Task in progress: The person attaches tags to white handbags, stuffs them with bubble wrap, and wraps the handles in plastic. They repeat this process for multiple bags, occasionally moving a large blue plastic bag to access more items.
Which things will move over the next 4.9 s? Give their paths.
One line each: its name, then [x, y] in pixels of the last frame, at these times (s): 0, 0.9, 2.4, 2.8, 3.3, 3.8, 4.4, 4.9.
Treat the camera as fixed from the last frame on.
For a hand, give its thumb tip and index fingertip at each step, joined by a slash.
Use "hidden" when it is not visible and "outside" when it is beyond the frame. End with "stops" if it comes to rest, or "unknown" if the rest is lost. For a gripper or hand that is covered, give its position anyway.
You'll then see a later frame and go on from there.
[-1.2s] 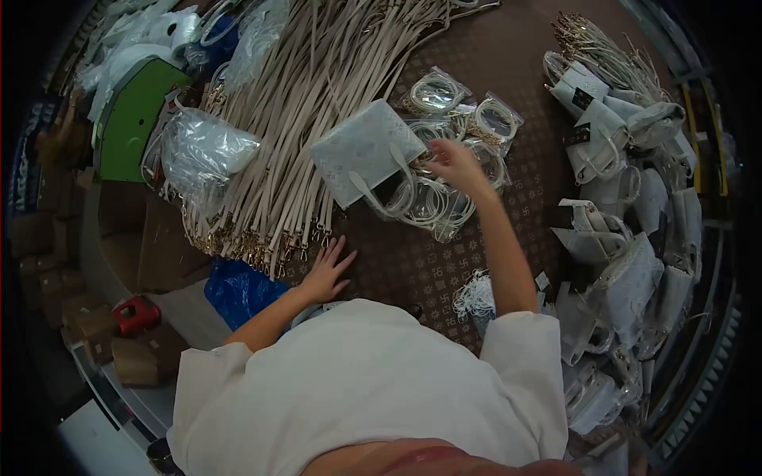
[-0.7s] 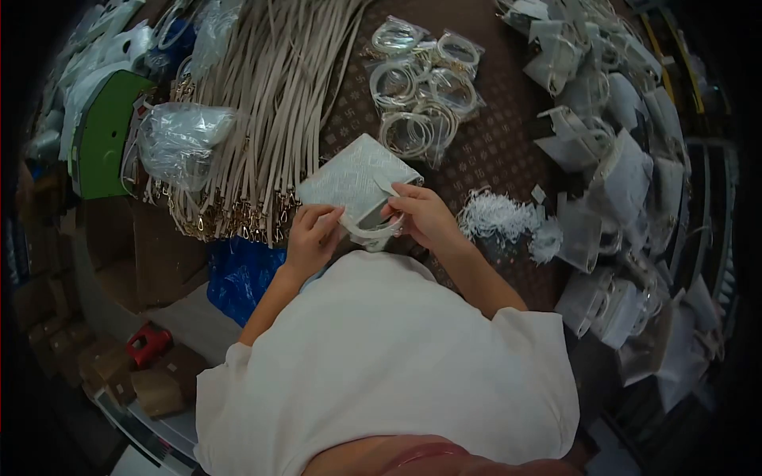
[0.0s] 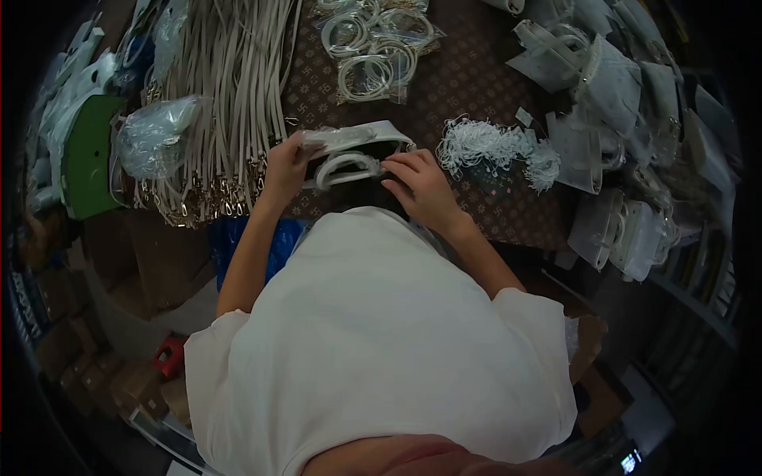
white handbag: [355, 152] [347, 140] [358, 132] [354, 142] [369, 127] [381, 144] [370, 161] [375, 158]
coiled white strap in clear packet: [394, 74] [394, 74] [427, 61] [339, 143] hidden hidden hidden hidden
clear bubble wrap sheet: [169, 36] [169, 36] [169, 36] [169, 36] [169, 36] [169, 36] [169, 36] [184, 43]
left hand: [316, 151]/[319, 142] [328, 160]/[322, 126] [332, 161]/[321, 131] [334, 173]/[324, 129] [335, 166]/[326, 132] [357, 190]/[366, 153] [234, 43]/[228, 42] [232, 49]/[226, 47]
right hand: [386, 185]/[385, 167] [524, 118]/[529, 115] [444, 65]/[454, 61] [365, 128]/[358, 124] [345, 151]/[334, 147] [378, 186]/[360, 180] [357, 174]/[354, 173] [373, 98]/[351, 94]

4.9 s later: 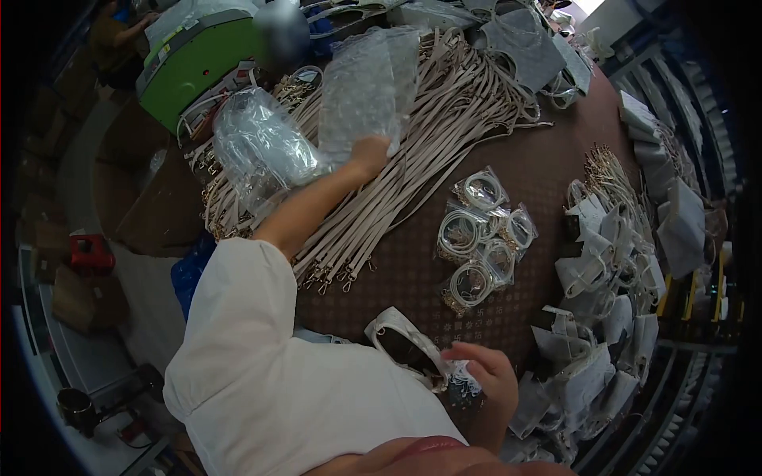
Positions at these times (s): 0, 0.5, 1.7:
clear bubble wrap sheet: [363, 101] [423, 288] [379, 349]
left hand: [387, 158]/[384, 149] [398, 397]/[398, 386] [302, 296]/[313, 285]
right hand: [468, 365]/[456, 346] [438, 335]/[497, 273] [452, 379]/[469, 349]

